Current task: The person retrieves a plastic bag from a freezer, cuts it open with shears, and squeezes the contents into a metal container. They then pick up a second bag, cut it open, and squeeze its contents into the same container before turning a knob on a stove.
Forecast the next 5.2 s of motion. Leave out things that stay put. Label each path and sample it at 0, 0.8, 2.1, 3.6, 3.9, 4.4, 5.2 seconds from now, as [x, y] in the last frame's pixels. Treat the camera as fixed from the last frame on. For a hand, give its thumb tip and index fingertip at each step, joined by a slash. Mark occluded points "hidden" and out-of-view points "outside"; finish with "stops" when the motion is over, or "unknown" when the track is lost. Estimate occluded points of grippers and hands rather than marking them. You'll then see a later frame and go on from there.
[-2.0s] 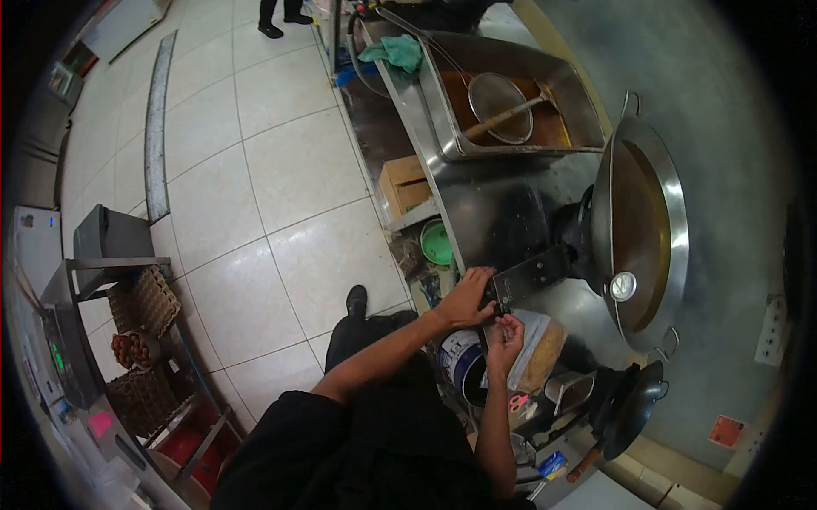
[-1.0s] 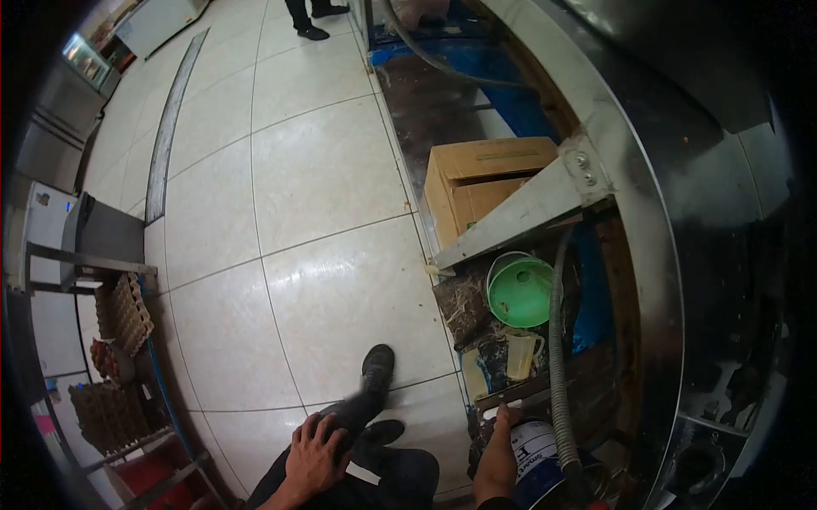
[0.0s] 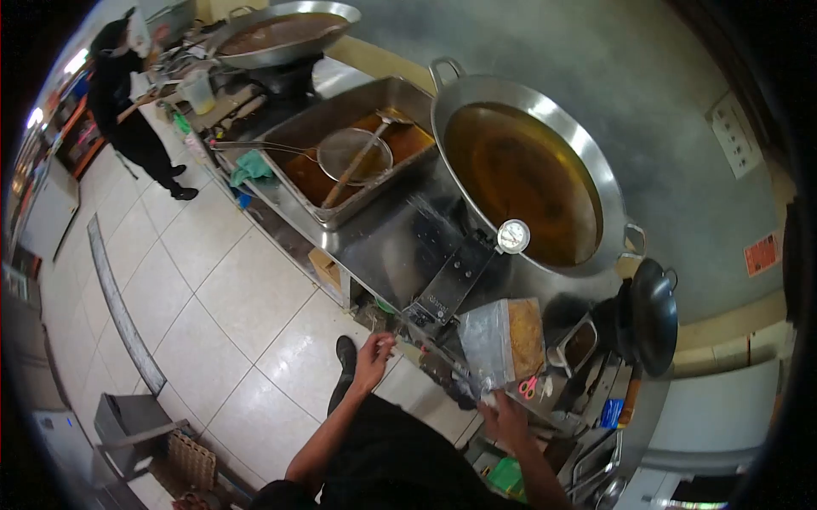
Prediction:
white-handled kitchen knife: [472, 386] [435, 336] [480, 328] [509, 286] stops
black stove knob: hidden [425, 329] [451, 335] [593, 444] [585, 442] [583, 436] [581, 431]
left hand: [390, 341]/[391, 339] [417, 319]/[423, 320] [444, 340]/[450, 334] [574, 434]/[572, 438] [582, 423]/[581, 419] [602, 422]/[609, 415] [600, 420]/[608, 414]
right hand: [481, 406]/[492, 393] [449, 343]/[464, 337] [472, 335]/[496, 328] [607, 457]/[614, 455] [581, 445]/[587, 445] [580, 438]/[584, 439] [577, 432]/[582, 434]

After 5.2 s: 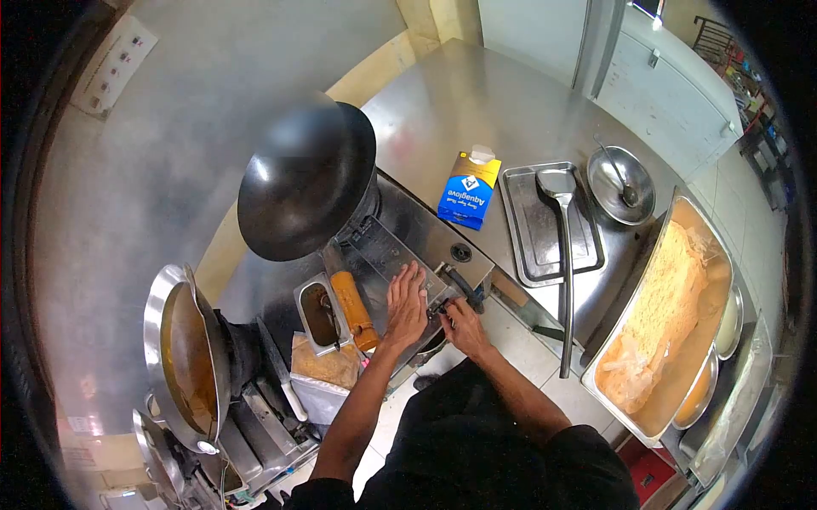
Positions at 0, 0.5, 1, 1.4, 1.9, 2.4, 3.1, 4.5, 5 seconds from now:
black stove knob: [443, 309] [439, 306] [423, 309] [430, 307] [430, 311] [435, 311] [432, 308] [450, 302] [449, 299]
left hand: [423, 291]/[421, 268] [420, 292]/[418, 270] [414, 292]/[413, 270] [413, 292]/[411, 270] [413, 292]/[412, 270] [416, 293]/[413, 270] [419, 291]/[417, 269] [434, 291]/[428, 269] [440, 290]/[430, 268]

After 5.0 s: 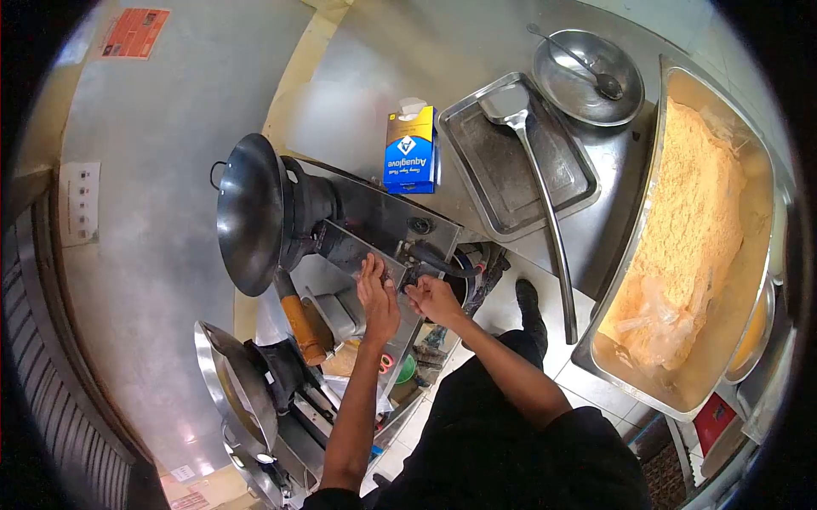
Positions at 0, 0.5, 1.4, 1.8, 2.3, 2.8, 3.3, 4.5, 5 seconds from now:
clear plastic bag of brown paste: [343, 366] [343, 366] [343, 366] [343, 366] [343, 366] [343, 366] [343, 366] [355, 375] [364, 366]
pink-handled scissors: [384, 362] [384, 362] [384, 362] [384, 362] [384, 362] [384, 362] [384, 362] [369, 328] [379, 328]
black stove knob: [412, 283] [412, 288] [423, 273] [425, 264] [430, 276] [419, 283] [419, 276] stops
left hand: [391, 280]/[380, 259] [383, 283]/[376, 264] [510, 448]/[510, 446] [487, 430]/[488, 427] [451, 420]/[449, 418] [428, 415]/[431, 412] [458, 434]/[461, 432] [382, 407]/[362, 391] [393, 403]/[374, 393]
right hand: [407, 287]/[418, 298] [408, 282]/[414, 298] [409, 274]/[410, 290] [414, 269]/[419, 278] [413, 276]/[413, 287] [405, 283]/[407, 301] [405, 387]/[417, 387] [367, 358]/[364, 352] [322, 404]/[319, 387]

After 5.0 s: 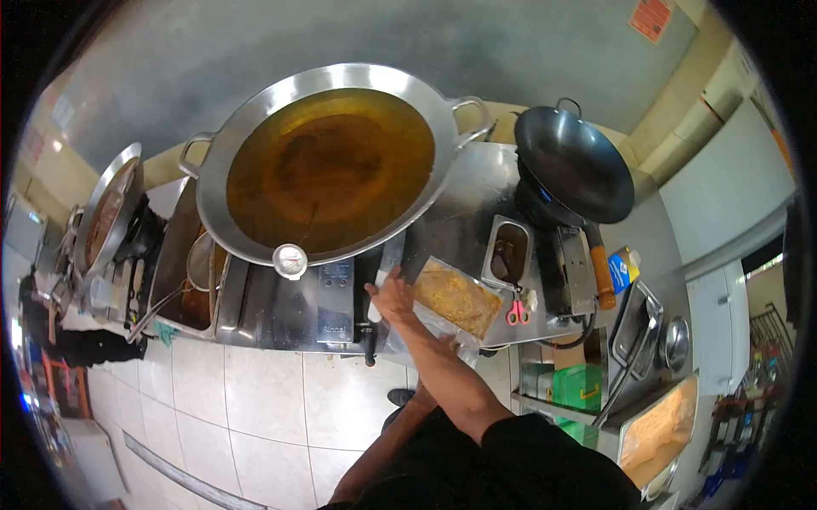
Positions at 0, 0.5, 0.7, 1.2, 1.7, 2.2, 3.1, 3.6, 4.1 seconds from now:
white-handled kitchen knife: [387, 268] [421, 286] [472, 317] [490, 345] [462, 343] [461, 341] [468, 329] [455, 334] [456, 339]
clear plastic bag of brown paste: [444, 310] [440, 311] [442, 313] [438, 313] [437, 311] [437, 312] [443, 306] [439, 321] [433, 325]
left hand: [462, 368]/[456, 343] [466, 368]/[456, 348] [480, 368]/[475, 341] [465, 362]/[469, 344] [448, 361]/[460, 348] [449, 357]/[459, 348] [448, 352]/[449, 347] [471, 360]/[455, 360] [464, 370]/[453, 366]
right hand: [370, 286]/[395, 273] [437, 328]/[443, 306] [493, 358]/[498, 339] [510, 378]/[523, 361] [480, 378]/[491, 373] [477, 363]/[486, 367] [488, 357]/[498, 357] [489, 359]/[494, 359] [493, 362]/[499, 357]

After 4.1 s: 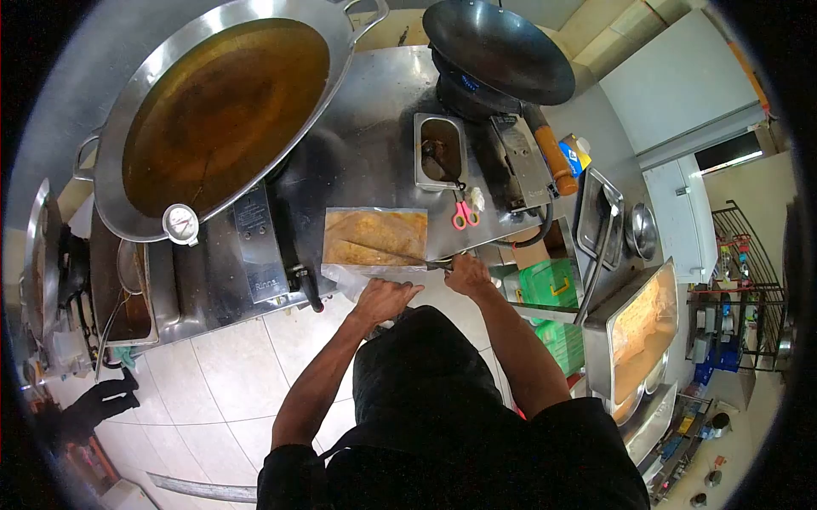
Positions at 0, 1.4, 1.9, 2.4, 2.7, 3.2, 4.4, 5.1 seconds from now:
white-handled kitchen knife: [402, 258] [350, 185] stops
left hand: [419, 291]/[406, 289] [435, 279]/[432, 260] [447, 265]/[427, 238] [443, 270]/[426, 236] [426, 276]/[419, 256] [424, 263]/[416, 260] [414, 276]/[414, 258] [410, 275]/[414, 262]
right hand: [450, 275]/[455, 268] [442, 229]/[447, 217] [472, 215]/[482, 206] [446, 235]/[455, 224] [427, 251]/[439, 231] [423, 239]/[437, 223] [411, 219]/[434, 203] [414, 221]/[437, 202]

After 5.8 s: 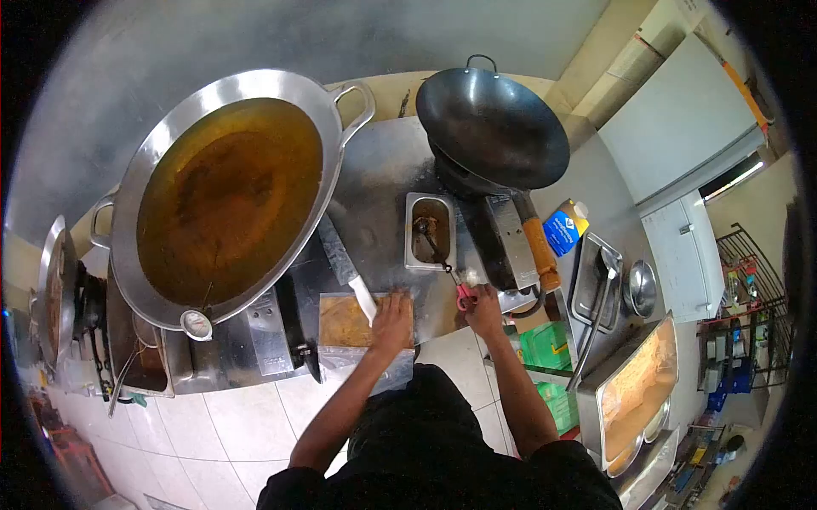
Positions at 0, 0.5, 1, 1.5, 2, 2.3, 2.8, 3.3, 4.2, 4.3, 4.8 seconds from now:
clear plastic bag of brown paste: [363, 330] [367, 332] [415, 333] [417, 335] [417, 335] [418, 335] [428, 342] [380, 340] [376, 314] [384, 321] [381, 319]
pink-handled scissors: [463, 293] [461, 304] [461, 313] [437, 309] [455, 321] [465, 322] [474, 313] [455, 353] [451, 323] [456, 336] [449, 388]
left hand: [411, 316]/[408, 298] [402, 308]/[404, 304] [404, 278]/[409, 277] [408, 301]/[408, 308] [402, 301]/[402, 313] [411, 291]/[409, 300] [403, 310]/[407, 311] [400, 380]/[397, 373] [396, 350]/[416, 342] [402, 349]/[411, 341] [424, 356]/[416, 346]
right hand: [468, 300]/[473, 294] [461, 311]/[460, 301] [455, 328]/[458, 303] [422, 323]/[434, 308] [442, 330]/[452, 320] [451, 333]/[462, 320] [462, 332]/[468, 313] [426, 386]/[441, 343] [427, 335]/[440, 321] [434, 347]/[447, 335] [439, 396]/[438, 390]

